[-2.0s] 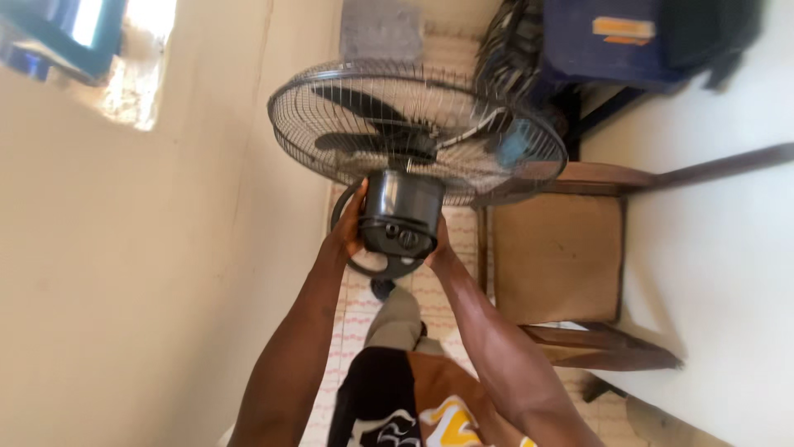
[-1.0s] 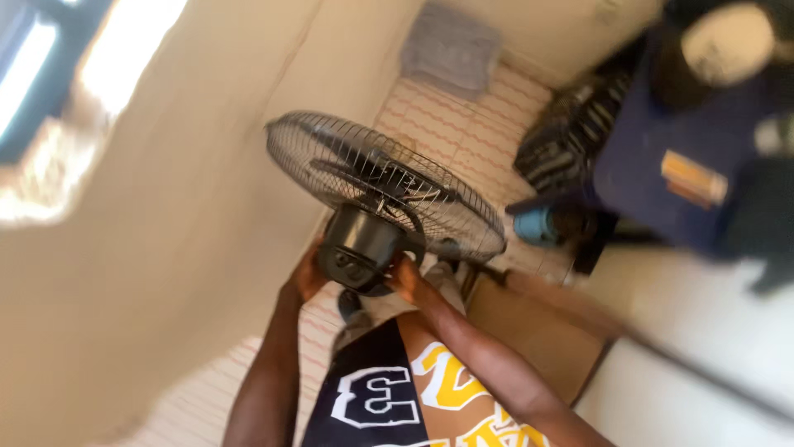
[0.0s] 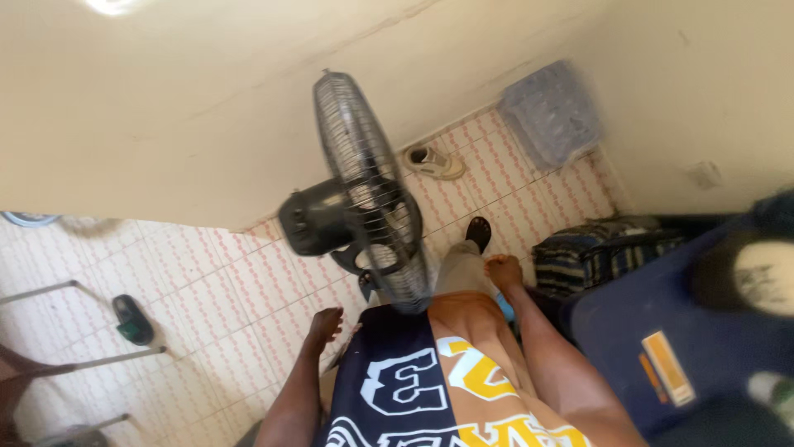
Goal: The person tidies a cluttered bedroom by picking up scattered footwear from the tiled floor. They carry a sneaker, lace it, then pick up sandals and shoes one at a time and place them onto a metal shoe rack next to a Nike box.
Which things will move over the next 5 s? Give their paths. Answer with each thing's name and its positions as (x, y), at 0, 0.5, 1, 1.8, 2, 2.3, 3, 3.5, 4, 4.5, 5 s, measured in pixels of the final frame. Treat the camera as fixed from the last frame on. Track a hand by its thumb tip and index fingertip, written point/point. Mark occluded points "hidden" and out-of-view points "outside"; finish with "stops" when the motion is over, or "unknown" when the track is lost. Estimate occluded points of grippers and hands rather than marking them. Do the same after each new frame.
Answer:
cream sneaker: (434, 163) (434, 163) (434, 163) (439, 149) (436, 157) (438, 161) (469, 250) (402, 361) (298, 395) (253, 307) (186, 345)
left hand: (345, 305)/(343, 314) (443, 287)/(434, 305) (463, 215)/(460, 226) (467, 162)/(466, 167) (448, 166)/(444, 166) (427, 180)/(425, 180) (501, 218)/(489, 250) (434, 329)/(434, 342) (332, 355)/(328, 352) (283, 304)/(282, 305) (208, 355)/(210, 351)
right hand: (483, 254)/(481, 259) (534, 178)/(540, 188) (480, 154)/(484, 157) (448, 145)/(441, 143) (436, 156)/(425, 152) (441, 162)/(434, 159) (473, 227)/(475, 228) (410, 336)/(413, 337) (325, 392)/(313, 391) (258, 339)/(261, 333) (205, 333)/(229, 316)

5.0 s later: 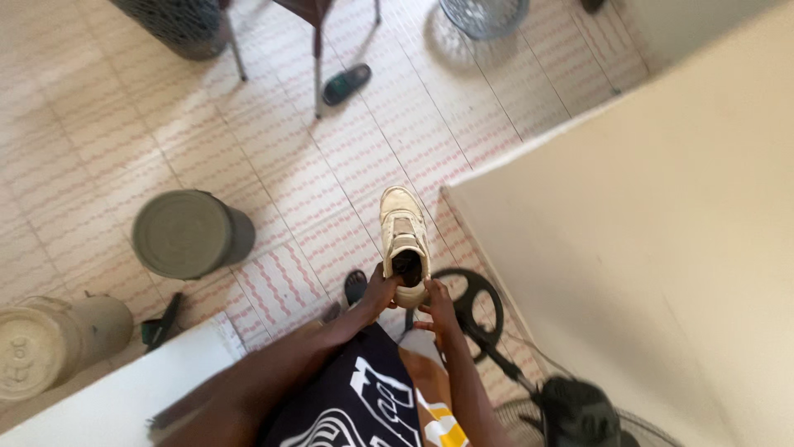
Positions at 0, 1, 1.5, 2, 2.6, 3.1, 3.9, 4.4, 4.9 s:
cream sneaker: (404, 245) (108, 51) outside outside outside outside outside outside outside
left hand: (402, 277)/(393, 262) (168, 86)/(163, 93) outside outside outside outside outside outside outside
right hand: (430, 280)/(431, 281) (168, 63)/(184, 67) outside outside outside outside outside outside outside

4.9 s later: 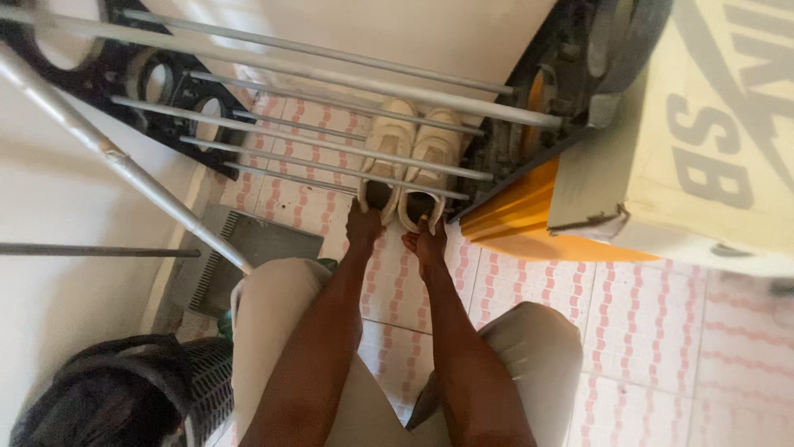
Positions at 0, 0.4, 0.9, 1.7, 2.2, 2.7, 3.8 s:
trash bin with black liner: (124, 400) (124, 400) (124, 400) (147, 422) outside outside outside
left hand: (377, 211)/(357, 198) (404, 233)/(368, 227) outside/(343, 425) outside outside outside outside
right hand: (423, 219)/(440, 215) (404, 256)/(417, 256) outside outside/(243, 428) outside outside outside

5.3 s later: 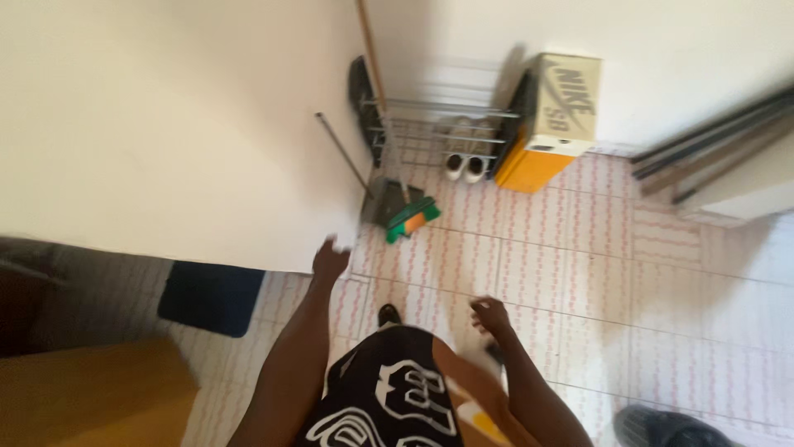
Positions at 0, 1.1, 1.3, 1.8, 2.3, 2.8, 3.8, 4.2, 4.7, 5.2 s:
green broom with wooden handle: (401, 180) (402, 151) (399, 137) (414, 142) (515, 226) (636, 309) outside outside outside (755, 345)
left hand: (353, 246)/(335, 230) (332, 135)/(319, 128) (345, 173)/(334, 173) (374, 163)/(370, 158) (487, 198)/(496, 180) (650, 285)/(647, 280) outside outside outside outside
right hand: (471, 300)/(471, 301) (367, 83)/(379, 74) (368, 82)/(382, 69) (388, 96)/(392, 100) (499, 186)/(501, 179) (729, 278)/(697, 294) outside outside outside outside

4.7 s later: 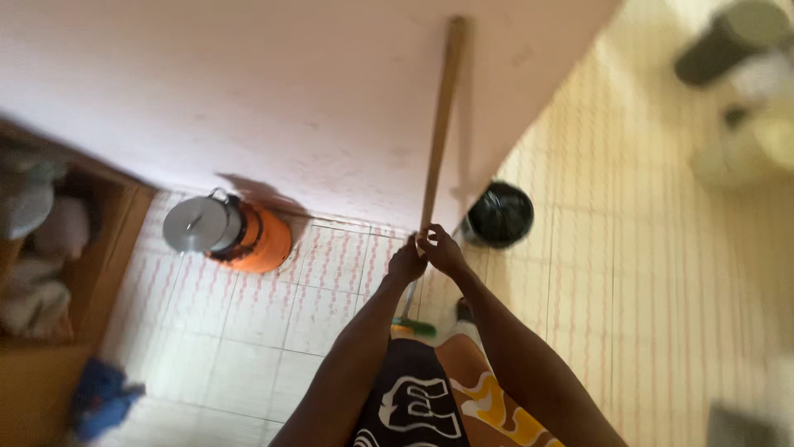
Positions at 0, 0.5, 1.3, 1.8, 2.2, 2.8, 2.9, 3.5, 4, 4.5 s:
green broom with wooden handle: (428, 217) (339, 291) stops
gray long-handled dustpan: outside outside outside outside outside outside outside outside (757, 386) (594, 309)
left hand: (426, 255)/(411, 238) (500, 321)/(505, 314) outside/(679, 445) outside outside outside outside outside (711, 382)/(680, 358) (556, 274)/(548, 271)
right hand: (420, 240)/(428, 232) (503, 325)/(497, 329) outside outside outside outside outside outside (759, 346)/(756, 348) (589, 278)/(578, 264)

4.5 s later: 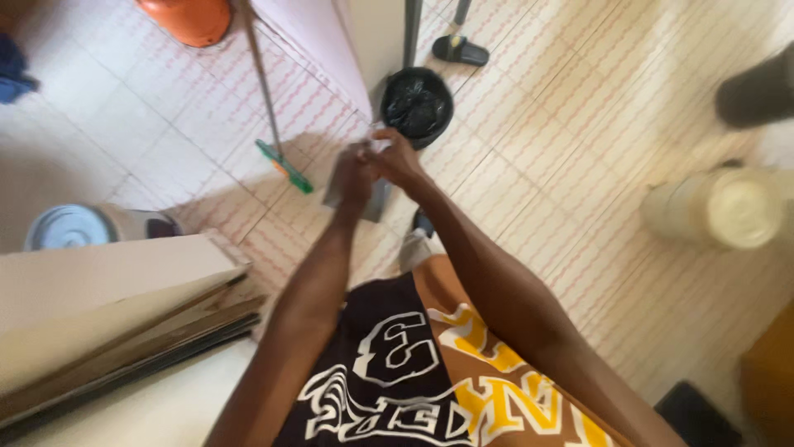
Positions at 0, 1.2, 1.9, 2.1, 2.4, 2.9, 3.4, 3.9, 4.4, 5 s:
gray long-handled dustpan: (356, 192) (375, 119) (435, 77) (468, 62) hidden hidden hidden hidden hidden hidden
left hand: (370, 159)/(367, 154) (313, 54)/(310, 77) (445, 16)/(436, 47) (510, 6)/(491, 30) outside outside outside outside outside outside
right hand: (365, 158)/(376, 146) (473, 129)/(474, 134) (604, 85)/(598, 94) (667, 70)/(659, 79) (735, 31)/(724, 41) outside outside outside outside outside

